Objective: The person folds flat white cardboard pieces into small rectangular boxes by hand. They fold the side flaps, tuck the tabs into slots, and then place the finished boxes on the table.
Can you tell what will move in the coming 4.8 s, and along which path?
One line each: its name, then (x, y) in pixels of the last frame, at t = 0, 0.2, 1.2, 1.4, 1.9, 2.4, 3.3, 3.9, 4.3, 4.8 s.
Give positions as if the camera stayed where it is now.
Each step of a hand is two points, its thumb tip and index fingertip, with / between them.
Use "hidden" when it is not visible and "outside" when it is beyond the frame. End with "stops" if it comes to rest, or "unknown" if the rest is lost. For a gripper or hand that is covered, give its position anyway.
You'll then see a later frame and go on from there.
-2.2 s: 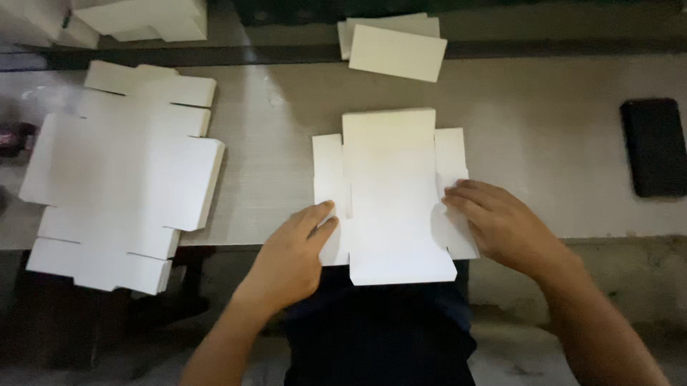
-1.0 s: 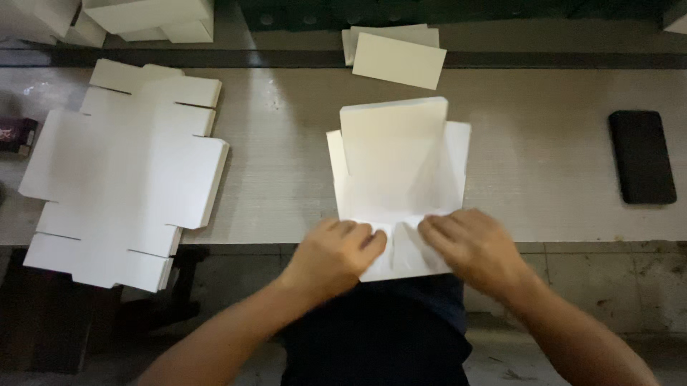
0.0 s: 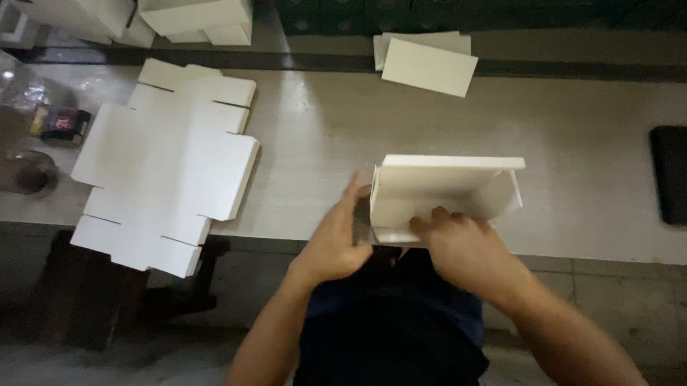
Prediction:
white cardboard box: (442, 195) (444, 189) (407, 173) (408, 172) (414, 170) (417, 170) (422, 173) (417, 168) (419, 163) (431, 172)
left hand: (363, 242)/(361, 172) (386, 218)/(383, 185) (379, 224)/(388, 219) (386, 217)/(393, 218) (400, 219)/(405, 220) (404, 219)/(410, 218) (406, 225)/(409, 228) (405, 233)/(413, 219) (413, 220)/(418, 216) (410, 228)/(409, 227)
right hand: (433, 236)/(422, 235) (428, 204)/(435, 214) (402, 237)/(410, 234) (409, 240)/(415, 233) (428, 232)/(429, 234) (428, 227)/(436, 235) (436, 233)/(436, 229) (435, 223)/(436, 220) (427, 229)/(440, 229) (439, 232)/(439, 235)

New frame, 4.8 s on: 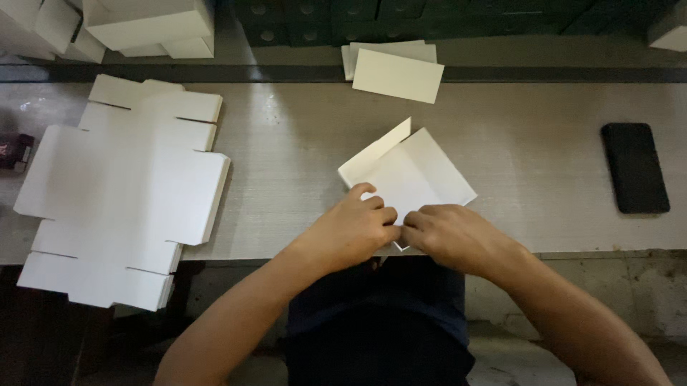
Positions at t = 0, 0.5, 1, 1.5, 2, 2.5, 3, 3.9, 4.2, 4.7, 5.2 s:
white cardboard box: (405, 180) (407, 177) (404, 176) (407, 170) (392, 214) (396, 218) (397, 217) (396, 220) (395, 219) (391, 209) (386, 202)
left hand: (389, 237)/(387, 235) (386, 224)/(382, 226) (404, 254)/(393, 228) (395, 225)/(381, 218) (358, 234)/(341, 223) (358, 246)/(341, 223) (357, 244)/(340, 221) (354, 251)/(342, 220) (353, 250)/(341, 219) (360, 216)/(354, 209) (364, 217)/(375, 204)
right hand: (417, 238)/(417, 241) (417, 241)/(409, 240) (429, 233)/(417, 228) (421, 207)/(417, 198) (451, 211)/(415, 188) (443, 214)/(435, 197) (448, 211)/(440, 195) (439, 228)/(444, 186) (451, 231)/(434, 191) (417, 191)/(428, 187) (408, 218)/(398, 211)

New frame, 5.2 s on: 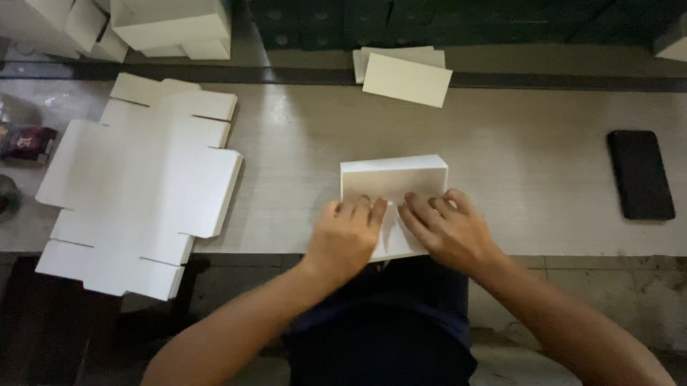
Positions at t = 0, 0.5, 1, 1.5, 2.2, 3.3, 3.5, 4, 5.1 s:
white cardboard box: (393, 200) (398, 198) (397, 198) (397, 193) (394, 180) (415, 177) (419, 180) (425, 185) (373, 185)
left hand: (371, 214)/(383, 202) (377, 232)/(376, 239) (349, 227)/(347, 176) (365, 212)/(346, 184) (361, 216)/(346, 179) (373, 218)/(381, 213) (376, 219)/(382, 216) (387, 222)/(404, 222) (376, 221)/(385, 213)
right hand: (414, 216)/(405, 210) (389, 244)/(391, 214) (396, 230)/(410, 227) (408, 237)/(401, 228) (372, 252)/(371, 201) (405, 222)/(396, 221) (408, 225)/(415, 205) (418, 228)/(424, 214) (398, 210)/(417, 221)

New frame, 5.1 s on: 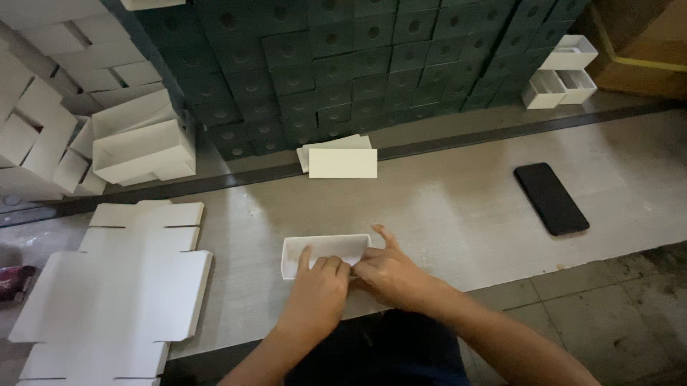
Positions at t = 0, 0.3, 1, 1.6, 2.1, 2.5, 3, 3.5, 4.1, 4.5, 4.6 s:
white cardboard box: (326, 255) (324, 264) (336, 263) (348, 259) (351, 256) (325, 256) (319, 245) (331, 231) (331, 225) (325, 225) (302, 219)
white rectangular insert card: (343, 163) (343, 163) (343, 163) (343, 163) (343, 163) (343, 163) (339, 166) (339, 217) (333, 230) (328, 233) (305, 227)
left hand: (337, 287)/(344, 278) (329, 298)/(326, 294) (329, 296)/(335, 291) (332, 297)/(337, 287) (335, 296)/(339, 289) (325, 286)/(325, 281) (298, 272)/(288, 262) (313, 258)/(279, 206) (319, 250)/(290, 208) (306, 257)/(298, 243) (291, 257)/(280, 246)
right hand: (352, 272)/(370, 278) (362, 294)/(366, 295) (359, 300)/(363, 304) (381, 303)/(370, 295) (376, 308)/(378, 293) (355, 302)/(348, 286) (355, 173)/(358, 147) (361, 194)/(353, 189) (347, 215)/(344, 208) (333, 276)/(330, 241) (326, 254)/(316, 212)

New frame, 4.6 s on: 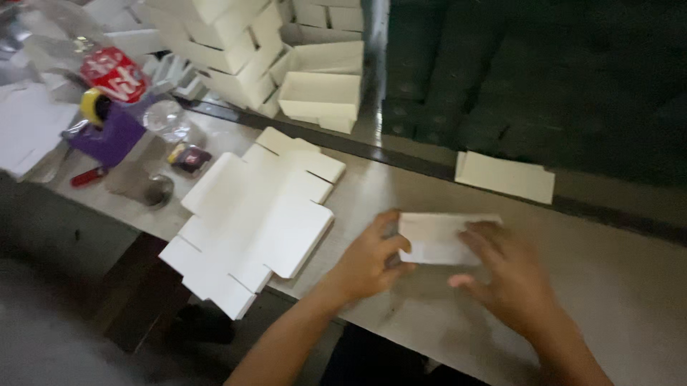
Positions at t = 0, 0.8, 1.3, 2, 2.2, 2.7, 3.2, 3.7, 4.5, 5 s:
white cardboard box: (447, 238) (289, 62) (291, 75) stops
flat white die-cut box blank: (255, 214) (255, 214) (255, 214) (253, 218) (254, 214) (350, 248) (532, 269) (546, 285) (465, 306) (468, 307)
left hand: (414, 267)/(408, 250) (306, 84)/(280, 73) (326, 237)/(293, 210) (307, 245)/(293, 240) (296, 246)/(299, 226) (321, 284)/(341, 252) (361, 337)/(280, 221) (382, 280)/(384, 260) (399, 279)/(391, 267) (405, 286)/(393, 270)
right hand: (450, 284)/(461, 234) (465, 257)/(466, 235) (464, 263)/(464, 236) (443, 287)/(440, 270) (445, 294)/(441, 273) (497, 301)/(535, 249) (634, 331)/(661, 308) (628, 348)/(642, 297) (520, 338)/(543, 280) (505, 312)/(531, 275)

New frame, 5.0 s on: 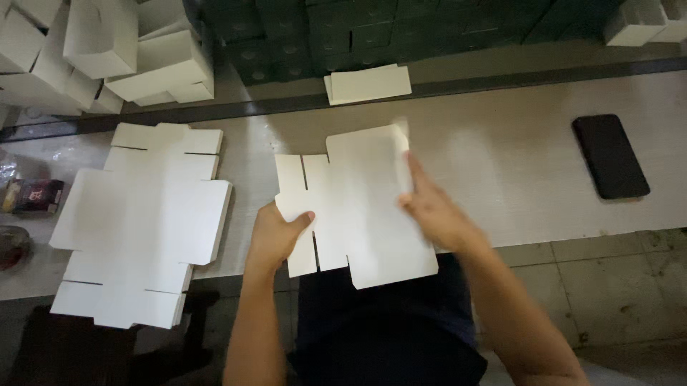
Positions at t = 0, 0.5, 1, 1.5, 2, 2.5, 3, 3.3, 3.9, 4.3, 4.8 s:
flat white die-cut box blank: (376, 206) (387, 212) (379, 215) (359, 215) (353, 228) (350, 229) (358, 220) stops
left hand: (316, 213)/(304, 206) (321, 217)/(307, 210) (312, 214)/(299, 203) (354, 224)/(343, 191) (279, 219)/(272, 201) (343, 202)/(293, 181) (291, 219)/(259, 186) (311, 230)/(292, 199) (325, 307)/(324, 243) (311, 286)/(325, 242) (312, 268)/(324, 240)
right hand: (398, 192)/(410, 155) (466, 204)/(464, 160) (429, 207)/(443, 176) (437, 209)/(429, 205) (450, 209)/(441, 205) (442, 213)/(432, 203) (446, 195)/(450, 176) (433, 235)/(431, 205) (431, 253)/(422, 232) (427, 218)/(419, 212) (475, 248)/(445, 228)

